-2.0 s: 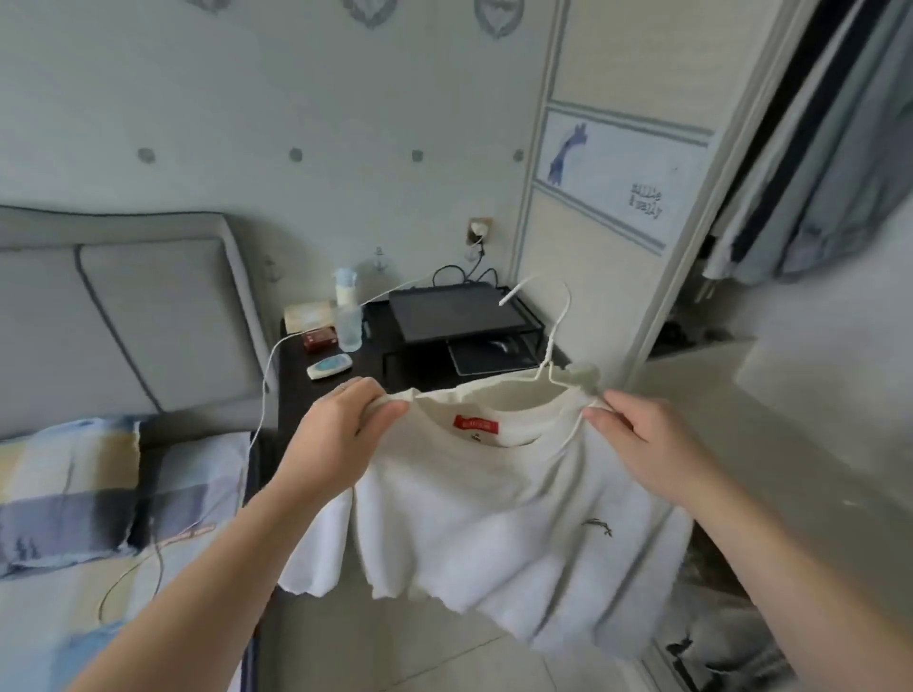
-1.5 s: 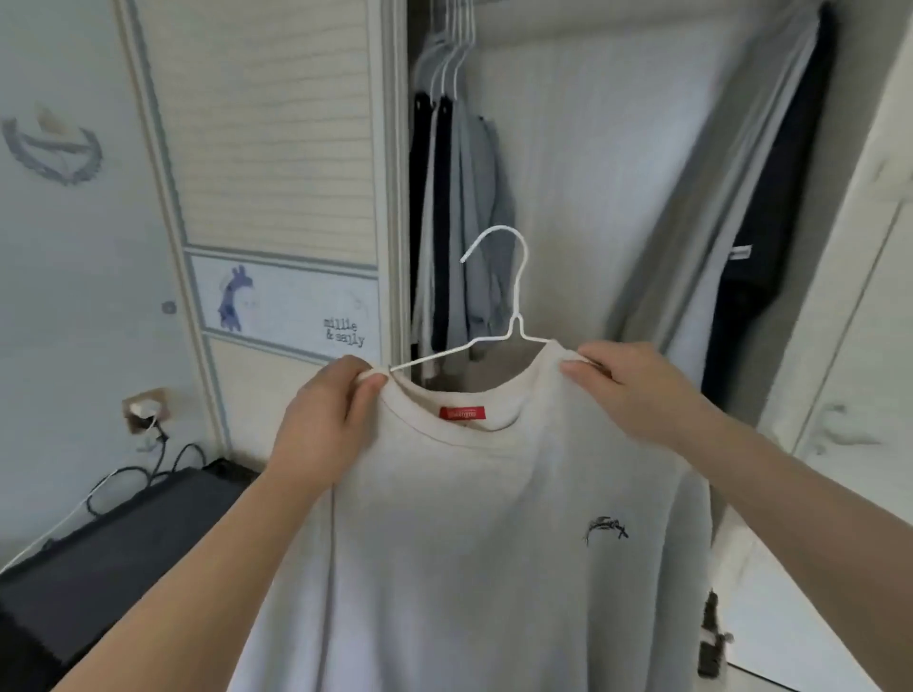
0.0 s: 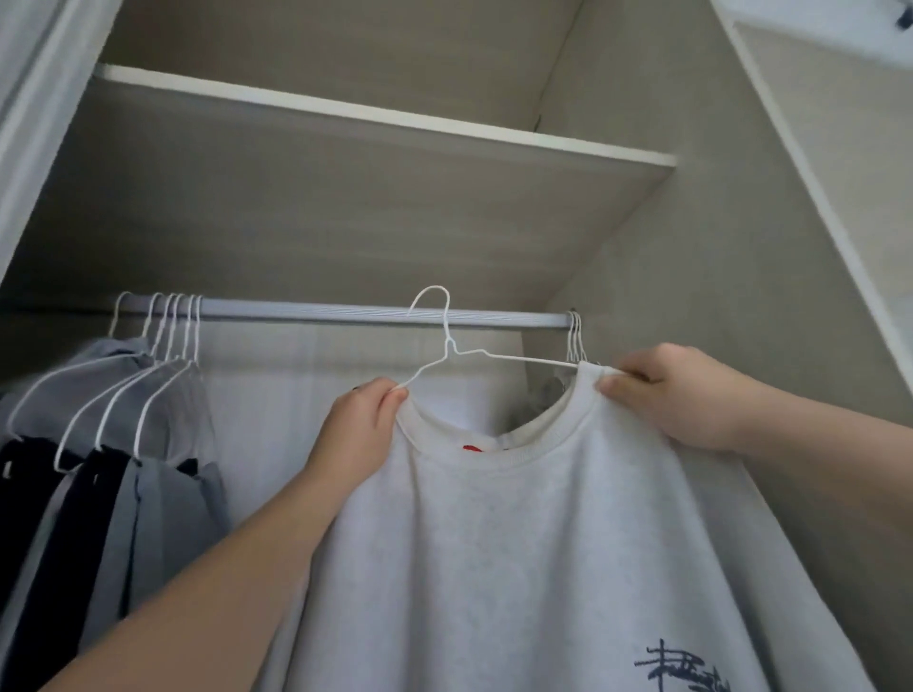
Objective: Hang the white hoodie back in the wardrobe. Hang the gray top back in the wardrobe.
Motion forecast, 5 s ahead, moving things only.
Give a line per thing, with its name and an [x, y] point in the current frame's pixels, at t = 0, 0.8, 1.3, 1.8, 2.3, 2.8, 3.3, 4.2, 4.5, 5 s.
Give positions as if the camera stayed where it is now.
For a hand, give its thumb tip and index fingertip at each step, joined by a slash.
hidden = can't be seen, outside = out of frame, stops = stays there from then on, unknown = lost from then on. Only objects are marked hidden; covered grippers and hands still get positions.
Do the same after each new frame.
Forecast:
white crew-neck sweatshirt on hanger: [514, 564] [593, 549] [539, 526] [489, 491] [492, 518] [530, 539] [631, 509] [581, 558] [581, 558] hidden
left hand: [396, 391]/[396, 411] [452, 402]/[450, 419] [393, 403]/[392, 422] [386, 376]/[370, 360] [416, 373]/[409, 357] [466, 368]/[461, 356] [586, 363]/[568, 360] [668, 409]/[643, 360] outside unknown
right hand: [598, 374]/[637, 404] [565, 377]/[605, 400] [541, 378]/[567, 406] [472, 336]/[486, 357] [457, 385]/[464, 379] [501, 426]/[495, 363] [619, 425]/[610, 363] [795, 485]/[750, 419] outside unknown

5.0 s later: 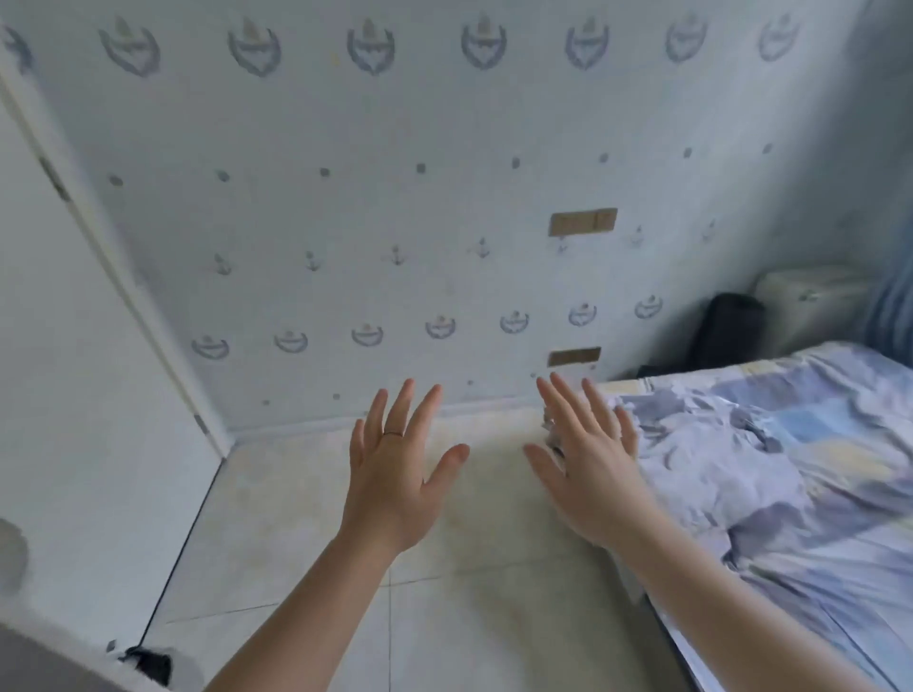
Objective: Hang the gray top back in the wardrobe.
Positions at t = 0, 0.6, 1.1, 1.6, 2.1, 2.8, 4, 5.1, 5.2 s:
gray top with dark collar on hanger: [706, 464] [706, 464] [706, 464] [706, 464] [706, 464] [690, 471] [718, 452] outside outside
left hand: [460, 442]/[437, 382] [597, 410]/[590, 385] [677, 371]/[681, 353] [730, 357]/[731, 347] [711, 399]/[714, 395] [729, 410]/[720, 409] [804, 398]/[784, 389] outside outside
right hand: [529, 437]/[542, 370] [649, 429]/[671, 399] [720, 398]/[750, 385] [781, 377]/[807, 372] [759, 424]/[778, 426] [765, 450]/[786, 448] [843, 473]/[835, 478] outside outside

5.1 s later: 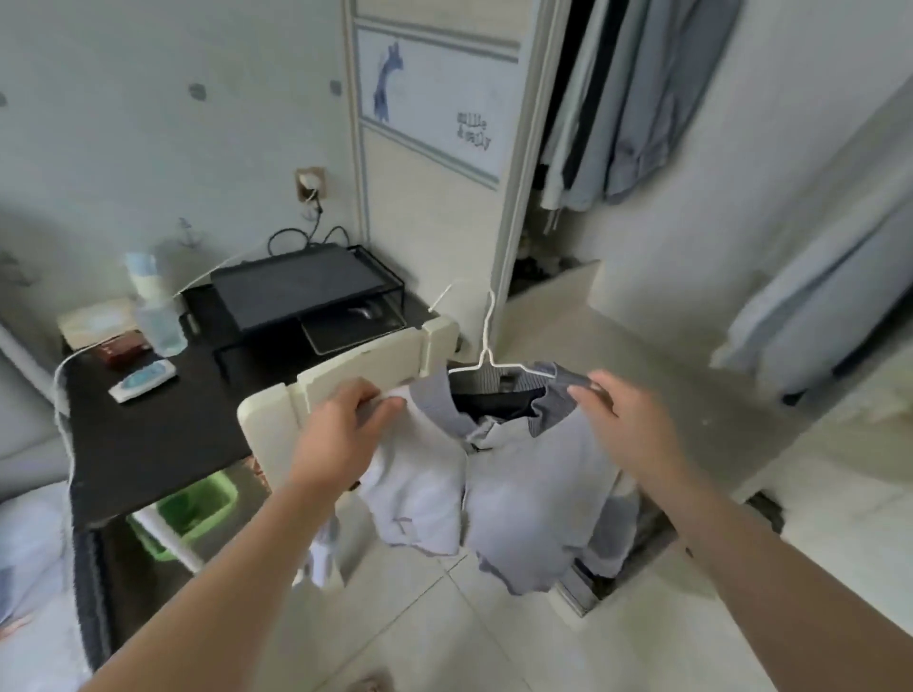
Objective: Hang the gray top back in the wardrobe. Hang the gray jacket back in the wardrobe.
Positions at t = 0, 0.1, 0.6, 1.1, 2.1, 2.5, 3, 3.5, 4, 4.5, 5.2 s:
gray top with dark collar on hanger: [492, 485] [502, 450] [636, 270] [848, 22] outside outside outside outside outside outside outside
left hand: [398, 396]/[385, 411] [421, 334]/[409, 346] [596, 49]/[574, 77] outside outside outside outside outside outside outside unknown
right hand: [574, 388]/[587, 401] [596, 336]/[613, 353] [843, 44]/[868, 78] outside outside outside outside outside outside outside unknown

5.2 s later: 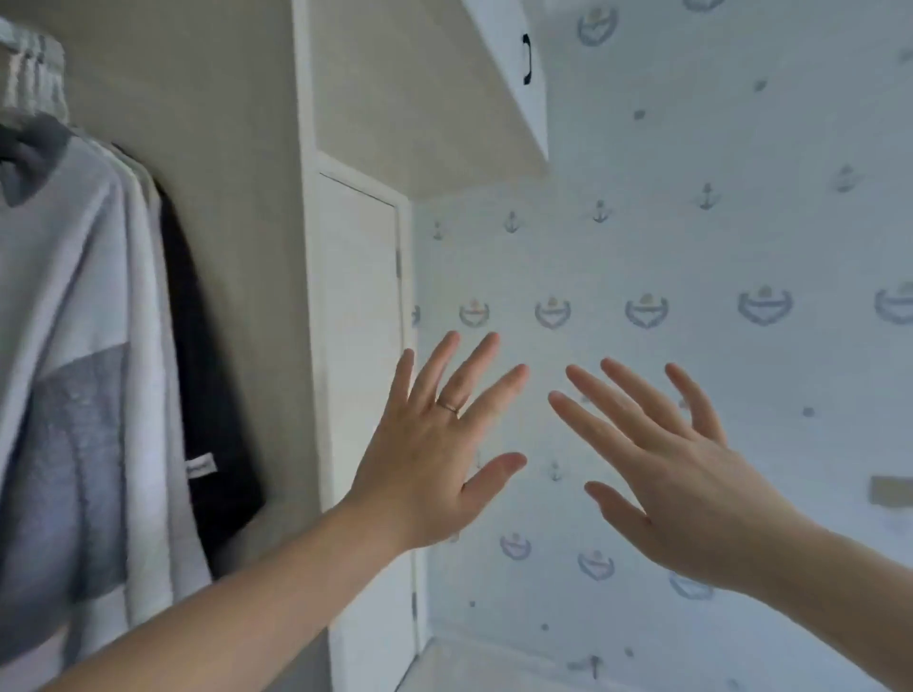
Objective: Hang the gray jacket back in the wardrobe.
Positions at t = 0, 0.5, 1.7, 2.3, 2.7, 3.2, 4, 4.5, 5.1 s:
left hand: [519, 445]/[519, 367] outside outside outside outside outside outside outside unknown
right hand: [591, 484]/[561, 395] outside outside outside outside outside outside outside unknown

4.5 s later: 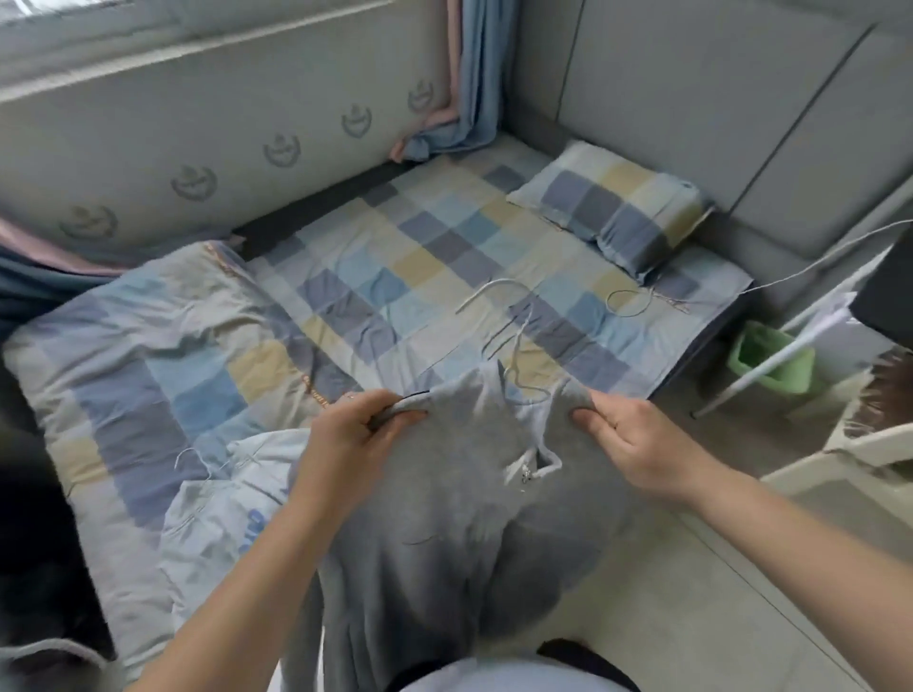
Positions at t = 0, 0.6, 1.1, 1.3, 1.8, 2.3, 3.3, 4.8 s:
heather gray zip jacket on hanger: [456, 528] outside outside outside hidden hidden hidden hidden
left hand: [416, 411]/[401, 428] outside outside outside unknown
right hand: [571, 407]/[565, 426] outside outside unknown

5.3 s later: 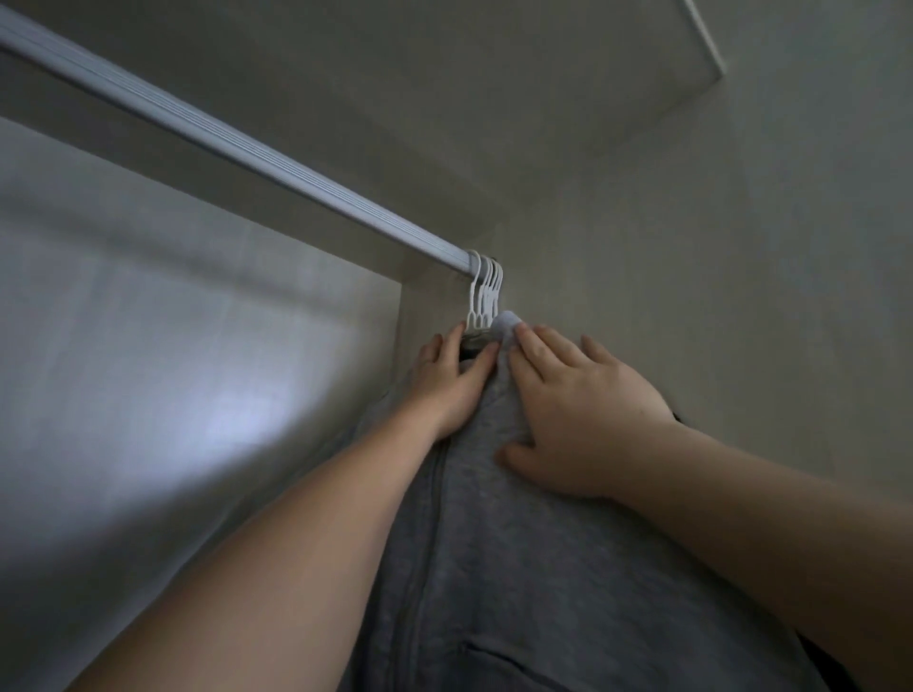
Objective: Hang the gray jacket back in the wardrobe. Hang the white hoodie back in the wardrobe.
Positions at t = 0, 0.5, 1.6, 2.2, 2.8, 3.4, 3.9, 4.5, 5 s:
heather gray zip jacket on hanger: [521, 556] [528, 621] hidden hidden hidden hidden hidden hidden hidden
left hand: [497, 341]/[464, 322] [518, 360]/[469, 328] unknown
right hand: [492, 442]/[507, 326] [559, 475]/[537, 380] unknown

